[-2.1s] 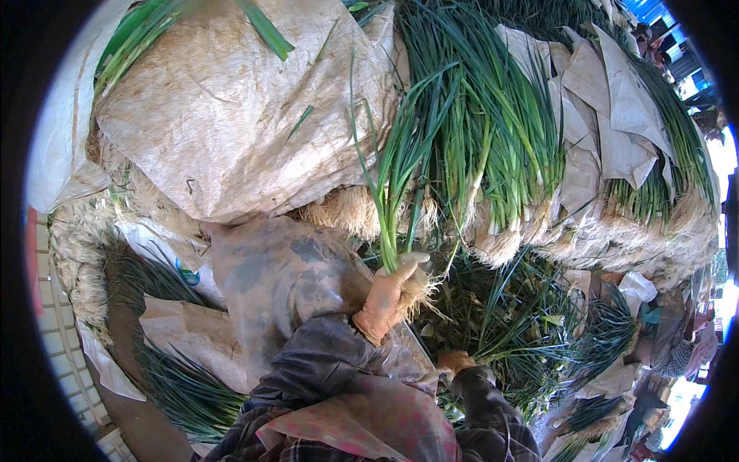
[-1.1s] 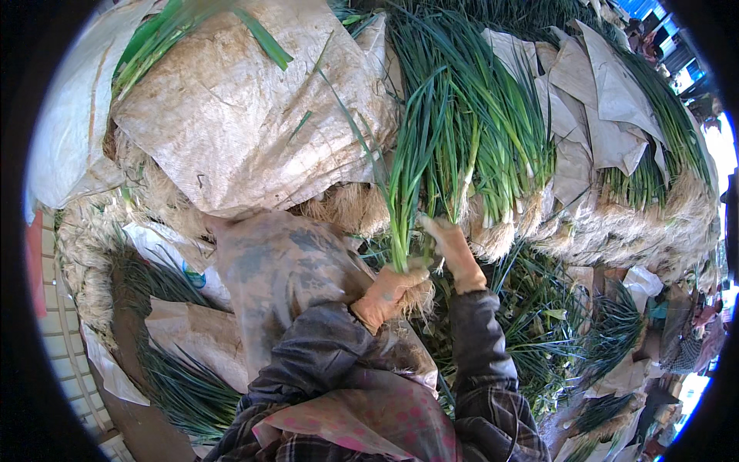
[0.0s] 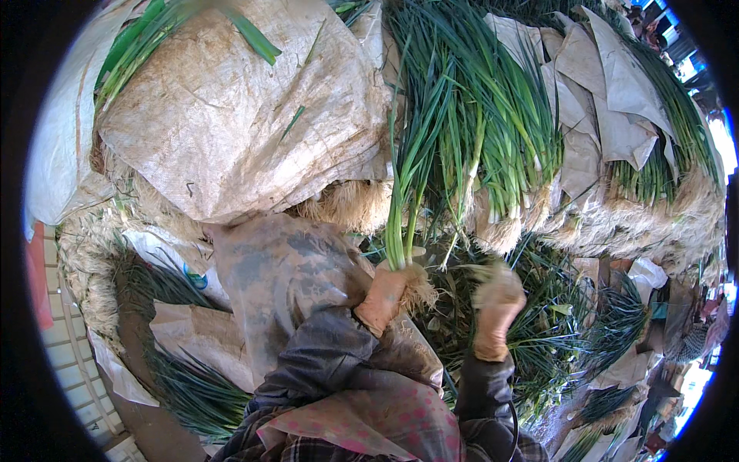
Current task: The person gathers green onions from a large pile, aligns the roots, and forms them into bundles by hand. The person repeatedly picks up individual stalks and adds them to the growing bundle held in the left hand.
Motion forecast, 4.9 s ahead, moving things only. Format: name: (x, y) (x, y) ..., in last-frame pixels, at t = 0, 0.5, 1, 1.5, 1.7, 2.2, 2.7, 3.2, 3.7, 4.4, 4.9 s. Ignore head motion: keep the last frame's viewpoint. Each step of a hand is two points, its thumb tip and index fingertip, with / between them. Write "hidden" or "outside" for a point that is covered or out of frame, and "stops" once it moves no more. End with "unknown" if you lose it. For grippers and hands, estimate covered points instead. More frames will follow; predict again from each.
bundle of green onions: (408, 187) (404, 187) (404, 187) (399, 179) (417, 192) (406, 184) (409, 177) (411, 179) (413, 180) (422, 184) (390, 182)
green onion stalk: (476, 159) (476, 159) (476, 159) (463, 157) (459, 194) (438, 194) (444, 186) (443, 191) (463, 191) (462, 191) hidden
left hand: (420, 270)/(421, 259) (416, 260)/(420, 255) (421, 264)/(429, 252) (419, 257)/(426, 253) (438, 281)/(439, 273) (417, 263)/(416, 260) (408, 261)/(409, 259) (405, 258)/(411, 255) (406, 261)/(410, 262) (426, 269)/(443, 272) (435, 284)/(438, 270)
right hand: (502, 272)/(491, 265) (446, 241)/(453, 236) (463, 324)/(461, 314) (464, 192)/(457, 203) (444, 255)/(435, 264) (495, 264)/(478, 280) (443, 226)/(433, 235) (458, 282)/(454, 265) (424, 332)/(417, 323) (460, 240)/(460, 240) (454, 223)/(468, 220)

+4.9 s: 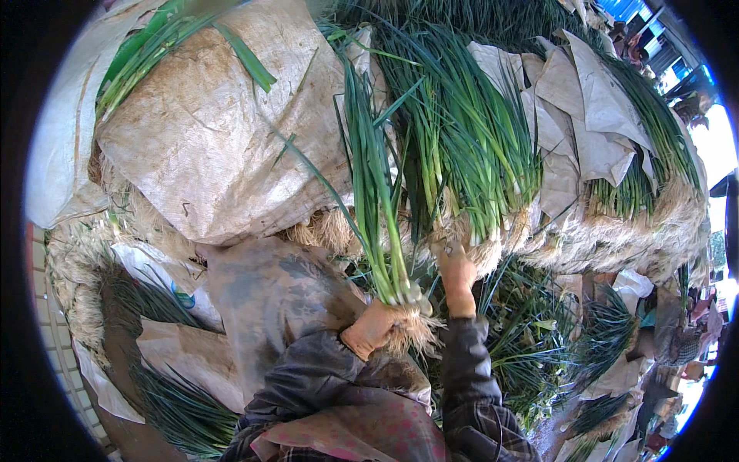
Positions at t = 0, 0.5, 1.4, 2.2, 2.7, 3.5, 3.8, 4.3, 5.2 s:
bundle of green onions: (375, 208) (377, 207) (396, 208) (389, 203) (392, 203) (395, 202) (386, 202) (388, 208) (397, 208)
green onion stalk: (434, 173) (411, 209) (415, 213) hidden hidden hidden hidden hidden hidden
left hand: (419, 304)/(422, 292) (410, 286)/(420, 280) (420, 298)/(419, 281) (408, 290)/(407, 284) (398, 280)/(414, 284) (408, 290)/(408, 286) (401, 282)/(404, 282) (399, 288)/(400, 280) (413, 314)/(425, 297)
right hand: (437, 247)/(451, 244) (423, 284)/(420, 287) (423, 229)/(425, 231) (441, 227)/(438, 248) (480, 328)/(481, 323) (419, 201)/(416, 212) (528, 295)/(524, 289) (402, 276)/(397, 275) (448, 236)/(452, 227)

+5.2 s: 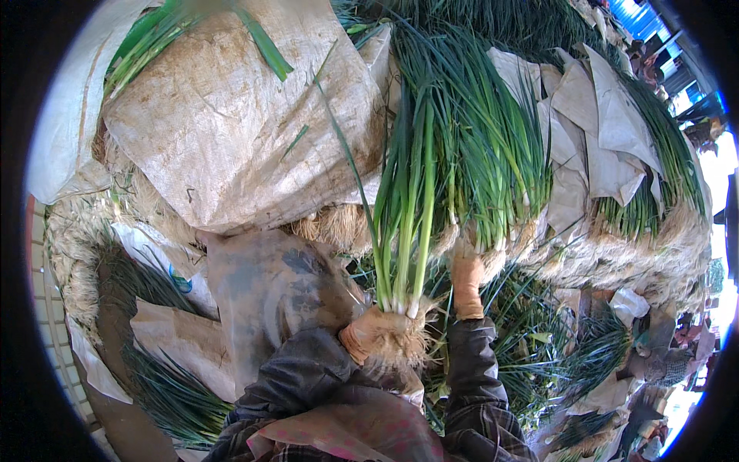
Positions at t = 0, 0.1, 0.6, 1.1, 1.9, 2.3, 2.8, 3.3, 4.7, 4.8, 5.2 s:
bundle of green onions: (406, 210) (399, 209) (393, 203) (400, 207) (398, 205) (400, 205) (396, 208) (405, 208) (405, 209) (405, 209) (411, 204)
green onion stalk: (451, 185) (451, 183) (429, 209) (443, 222) (443, 220) (438, 222) (441, 222) (437, 220) hidden hidden hidden
green onion stalk: hidden hidden hidden hidden hidden hidden hidden hidden (471, 184) (471, 184) (491, 179)
left hand: (414, 318)/(427, 302) (417, 317)/(426, 304) (416, 293)/(421, 286) (404, 293)/(420, 291) (407, 290)/(414, 287) (416, 299)/(415, 289) (410, 292)/(410, 286) (404, 287)/(415, 289) (415, 298)/(423, 290) (416, 299)/(426, 290) (420, 302)/(426, 284)
right hand: (453, 242)/(458, 232) (450, 227)/(459, 221) (415, 256)/(422, 266) (433, 264)/(414, 275) (430, 319)/(429, 323) (441, 237)/(437, 237) (461, 336)/(456, 335) (406, 297)/(410, 290) (463, 278)/(463, 278) (477, 251)/(488, 250) (487, 234)/(482, 242)

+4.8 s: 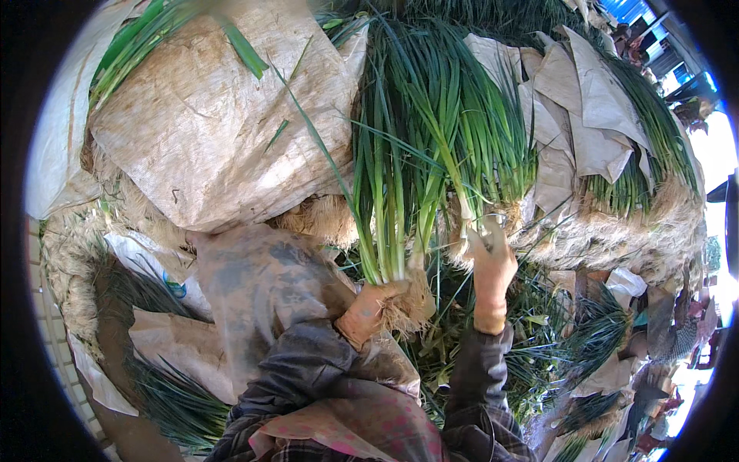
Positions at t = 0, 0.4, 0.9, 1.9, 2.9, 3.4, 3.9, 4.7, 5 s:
bundle of green onions: (388, 196) (395, 192) (395, 195) (409, 211) (401, 219) (375, 234) (373, 209) (379, 210) (380, 207)
green onion stalk: (450, 167) (472, 161) (432, 197) (438, 217) hidden hidden hidden hidden hidden
left hand: (404, 286)/(414, 277) (409, 289)/(415, 271) (413, 291)/(422, 292) (413, 313)/(423, 303) (409, 308)/(422, 296) (399, 322)/(410, 308) (397, 293)/(403, 285) (377, 299)/(387, 290) (382, 298)/(393, 287)
right hand: (464, 235)/(475, 233) (472, 216)/(468, 225) (420, 264)/(413, 260) (430, 312)/(426, 311) (422, 309)/(429, 290) (483, 298)/(478, 291) (429, 259)/(428, 269) (433, 222)/(423, 220) (480, 277)/(477, 268)

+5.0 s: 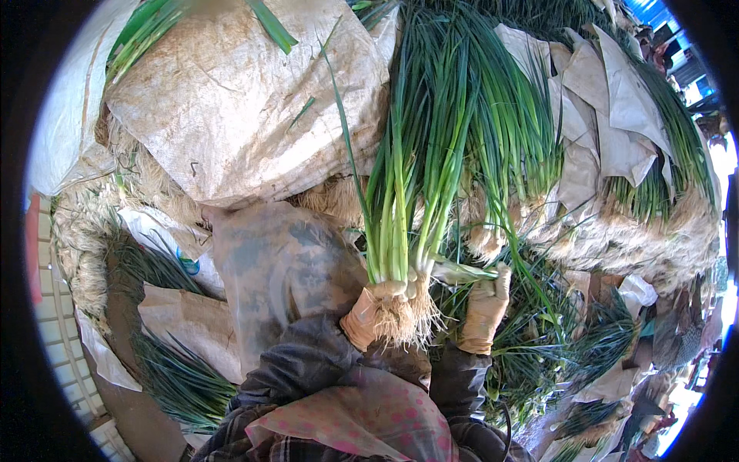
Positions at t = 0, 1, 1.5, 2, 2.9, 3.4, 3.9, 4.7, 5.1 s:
right hand: (501, 270)/(498, 260) (471, 256)/(467, 253) (454, 308)/(441, 322) (405, 348)/(408, 346) (463, 304)/(462, 283) (420, 270)/(425, 268) (503, 355)/(514, 355) (458, 340)/(469, 339) (424, 289)/(416, 280)

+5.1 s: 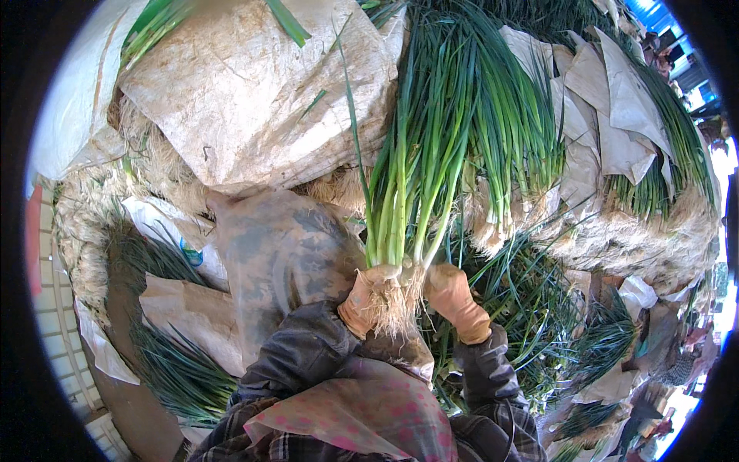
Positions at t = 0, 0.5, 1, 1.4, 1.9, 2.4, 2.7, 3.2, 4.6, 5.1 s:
bundle of green onions: (412, 179) (426, 185) (422, 177) (411, 178) (417, 180) (436, 184) (448, 189) (441, 192) (405, 175) (404, 182)
few green onion stalks: hidden hidden hidden hidden hidden hidden hidden hidden (496, 182) (456, 202)
left hand: (395, 270)/(408, 263) (417, 281)/(430, 275) (426, 282)/(433, 280) (421, 281)/(425, 271) (425, 281)/(435, 276) (428, 293)/(431, 283) (431, 269)/(420, 248) (456, 221)/(464, 215) (428, 275)/(432, 258) (424, 277)/(434, 261)
right hand: (428, 280)/(421, 271) (438, 260)/(432, 245) (443, 255)/(427, 263) (468, 253)/(454, 256) (463, 254)/(451, 249) (410, 276)/(412, 262) (435, 279)/(442, 270) (489, 295)/(450, 275) (485, 257)/(484, 256) (454, 288)/(446, 285)

